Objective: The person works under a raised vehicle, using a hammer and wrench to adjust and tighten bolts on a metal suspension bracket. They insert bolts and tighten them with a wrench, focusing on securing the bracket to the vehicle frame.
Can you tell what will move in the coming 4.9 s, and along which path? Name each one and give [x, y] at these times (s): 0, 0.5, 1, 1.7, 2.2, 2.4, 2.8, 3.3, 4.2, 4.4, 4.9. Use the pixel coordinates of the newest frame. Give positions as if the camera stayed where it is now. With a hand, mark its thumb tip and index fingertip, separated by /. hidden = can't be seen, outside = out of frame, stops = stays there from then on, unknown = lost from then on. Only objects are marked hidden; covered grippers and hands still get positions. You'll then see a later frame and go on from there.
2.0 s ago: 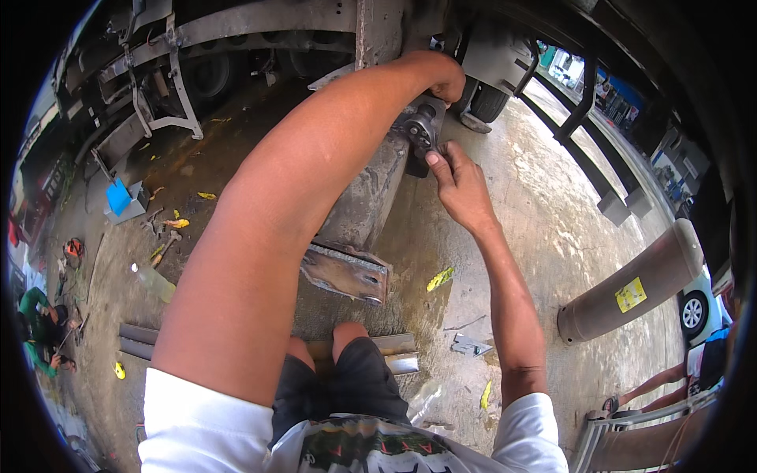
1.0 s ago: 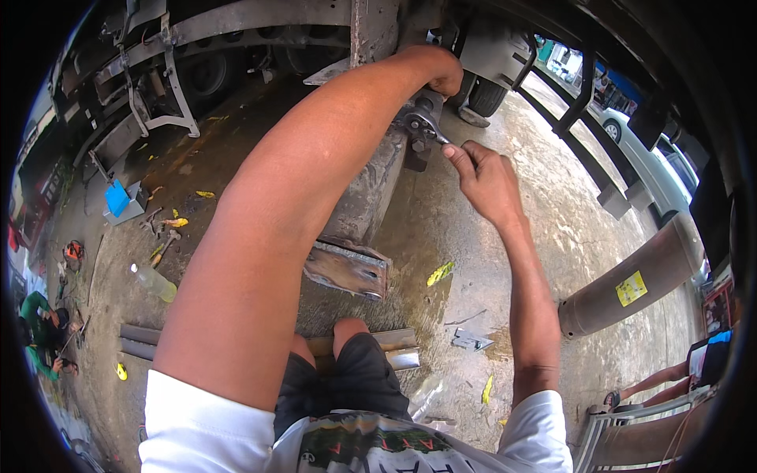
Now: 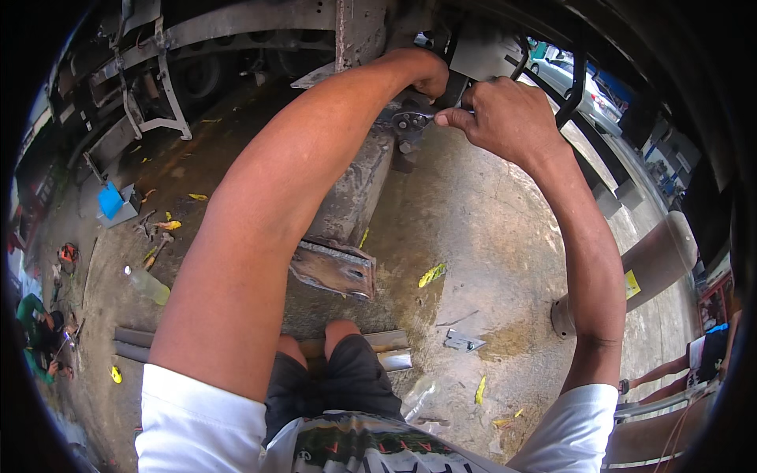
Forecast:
chrome ratchet wrench: [431, 118] [422, 147] [435, 117] [421, 149] [436, 129] [429, 141] [422, 147] [440, 133] [445, 126] [427, 128] [439, 124]
left hand: [427, 101]/[424, 93] [432, 104]/[424, 93] [424, 91]/[429, 90] [425, 93]/[429, 93] [429, 95]/[429, 90] [426, 99]/[418, 87] [424, 94]/[423, 88] [421, 89]/[425, 90] [428, 91]/[430, 91] [416, 87]/[415, 91] [419, 88]/[419, 89]
right hand: [440, 124]/[477, 122] [427, 154]/[430, 181] [443, 123]/[480, 120] [422, 154]/[427, 179] [444, 142]/[477, 157] [437, 152]/[451, 170] [426, 158]/[434, 175] [449, 142]/[471, 151] [453, 134]/[471, 136] [439, 141]/[455, 160] [450, 132]/[470, 135]

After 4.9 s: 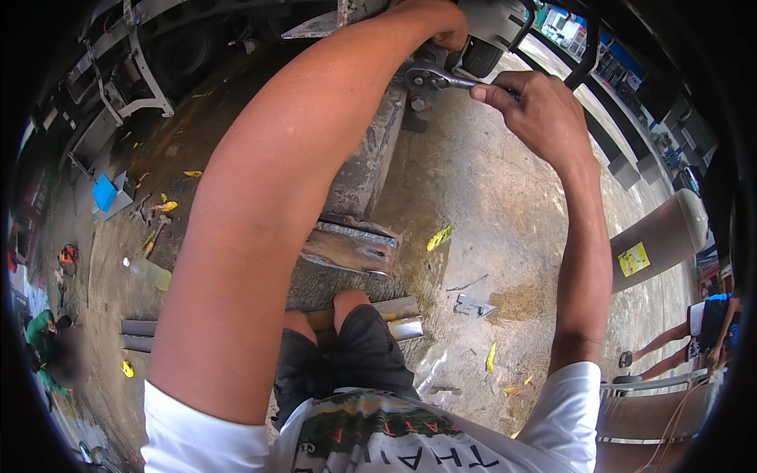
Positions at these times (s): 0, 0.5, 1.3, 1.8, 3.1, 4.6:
chrome ratchet wrench: [459, 83] [446, 105] [439, 102] [444, 93] [433, 107] [456, 81]
left hand: [431, 45]/[430, 47] [442, 48]/[442, 47] [436, 58]/[432, 46] stops
right hand: [472, 92]/[492, 96] [452, 119]/[454, 136] [453, 117]/[468, 131] [462, 105]/[478, 111] [437, 114]/[443, 133] [466, 88]/[490, 100]

